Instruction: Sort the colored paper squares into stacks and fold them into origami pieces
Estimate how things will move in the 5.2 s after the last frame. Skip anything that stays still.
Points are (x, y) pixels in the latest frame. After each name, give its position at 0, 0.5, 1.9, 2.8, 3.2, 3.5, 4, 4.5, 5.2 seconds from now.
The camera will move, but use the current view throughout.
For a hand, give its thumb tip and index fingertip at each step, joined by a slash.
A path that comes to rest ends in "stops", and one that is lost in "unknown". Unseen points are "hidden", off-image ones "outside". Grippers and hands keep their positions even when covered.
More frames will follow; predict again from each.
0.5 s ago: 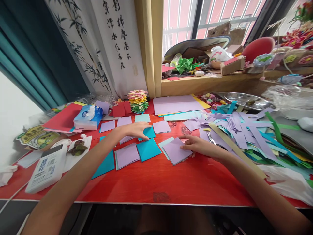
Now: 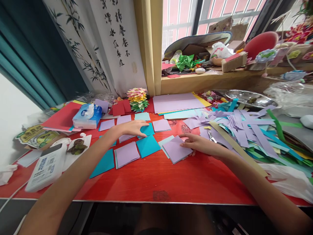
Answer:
left hand: (146, 136)/(151, 125) (146, 133)/(151, 124) (107, 148)/(111, 137) (101, 176)/(107, 159) (108, 173)/(113, 156) (116, 165)/(122, 152) (130, 163)/(133, 144) (148, 156)/(147, 141) (170, 153)/(164, 145)

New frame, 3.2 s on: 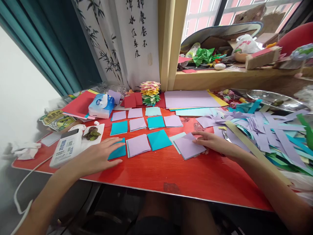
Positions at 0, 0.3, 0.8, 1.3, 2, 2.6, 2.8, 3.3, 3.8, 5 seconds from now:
stack of lavender and mint paper squares: (189, 146) (189, 146) (192, 141) (191, 141) (191, 143) (194, 134) (193, 132) (191, 126) (192, 131) (193, 132)
left hand: (120, 160)/(125, 145) (128, 154)/(134, 143) (142, 154)/(145, 136) (160, 149)/(159, 134) (182, 148)/(175, 140) (187, 133)/(189, 123) (186, 130)/(190, 125) (183, 128)/(187, 123) (184, 127)/(186, 124) (192, 144)/(190, 122)
right hand: (192, 140)/(188, 134) (193, 140)/(189, 135) (197, 137)/(194, 132) (195, 136)/(192, 133) (196, 139)/(194, 138) (200, 129)/(200, 125) (198, 130)/(201, 119) (202, 125)/(201, 122) (199, 132)/(194, 126) (199, 129)/(196, 130)

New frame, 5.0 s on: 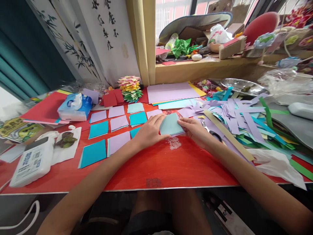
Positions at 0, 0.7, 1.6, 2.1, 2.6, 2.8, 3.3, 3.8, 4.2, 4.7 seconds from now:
left hand: (172, 137)/(169, 115) (170, 132)/(165, 116) (162, 121)/(160, 120) (160, 121)/(160, 117) (157, 118)/(159, 116) (157, 115)/(159, 116) (159, 120)/(159, 117) (159, 121)/(159, 117) (159, 122)/(162, 116) (165, 126)/(164, 123)

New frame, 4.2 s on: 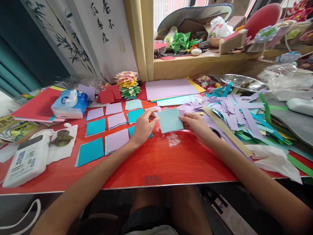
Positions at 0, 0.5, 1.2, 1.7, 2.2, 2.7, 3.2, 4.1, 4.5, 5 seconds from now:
mint paper square: hidden hidden (163, 120) (155, 117) (157, 122) (154, 122) (154, 121) (154, 127) stops
left hand: (158, 119)/(160, 112) (163, 123)/(162, 120) (155, 122)/(152, 122) (141, 120)/(149, 116) (148, 125)/(153, 125) (151, 125)/(154, 113) (150, 124)/(153, 110) (154, 120)/(156, 119) (155, 120)/(155, 121) (155, 121)/(154, 123)
right hand: (178, 117)/(178, 120) (179, 116)/(178, 119) (167, 121)/(161, 122) (164, 106)/(155, 114) (159, 118)/(155, 123) (157, 120)/(152, 120) (161, 113)/(154, 118) (158, 120)/(157, 128) stops

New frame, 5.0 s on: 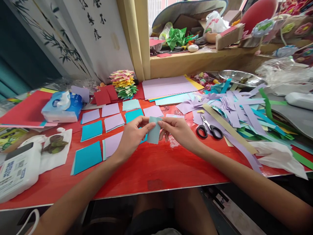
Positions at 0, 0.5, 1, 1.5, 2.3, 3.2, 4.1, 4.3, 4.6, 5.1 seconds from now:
mint paper square: (155, 130) (154, 135) (155, 138) (159, 136) (162, 134) (166, 129) (161, 146) (163, 149) stops
left hand: (155, 122)/(154, 124) (153, 123)/(149, 130) (157, 124)/(150, 133) (160, 129)/(151, 134) (162, 136)/(154, 137) (160, 131)/(159, 136) (161, 140)/(161, 139) (161, 137)/(161, 138) (158, 134)/(159, 136) (159, 134)/(159, 137)
right hand: (158, 122)/(158, 131) (158, 125)/(162, 135) (159, 126)/(162, 135) (160, 121)/(163, 132) (163, 119)/(164, 125) (168, 115)/(169, 120) (180, 125)/(172, 118) (183, 131)/(172, 124) (180, 123)/(175, 125) (181, 131)/(170, 126)

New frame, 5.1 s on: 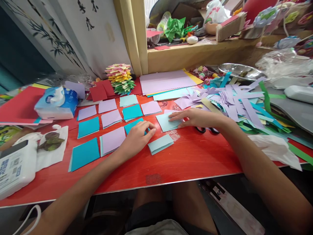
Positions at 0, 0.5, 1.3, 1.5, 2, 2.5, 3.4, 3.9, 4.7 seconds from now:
mint paper square: hidden hidden (154, 118) (153, 118) (153, 120) (154, 121) (151, 138) (159, 140) (139, 114)
left hand: (156, 129)/(156, 133) (153, 125)/(154, 115) (150, 120)/(151, 123) (150, 120)/(148, 114) (151, 122)/(149, 115) (151, 121)/(149, 116) (154, 123)/(153, 128) (155, 125)/(154, 129) (128, 105)/(127, 107)
right hand: (179, 126)/(168, 122) (171, 115)/(164, 117) (165, 110)/(156, 112) (159, 121)/(155, 115) (160, 119)/(160, 122) (159, 119)/(160, 123) (156, 128)/(157, 131) (156, 127)/(158, 133) (160, 127)/(155, 109)

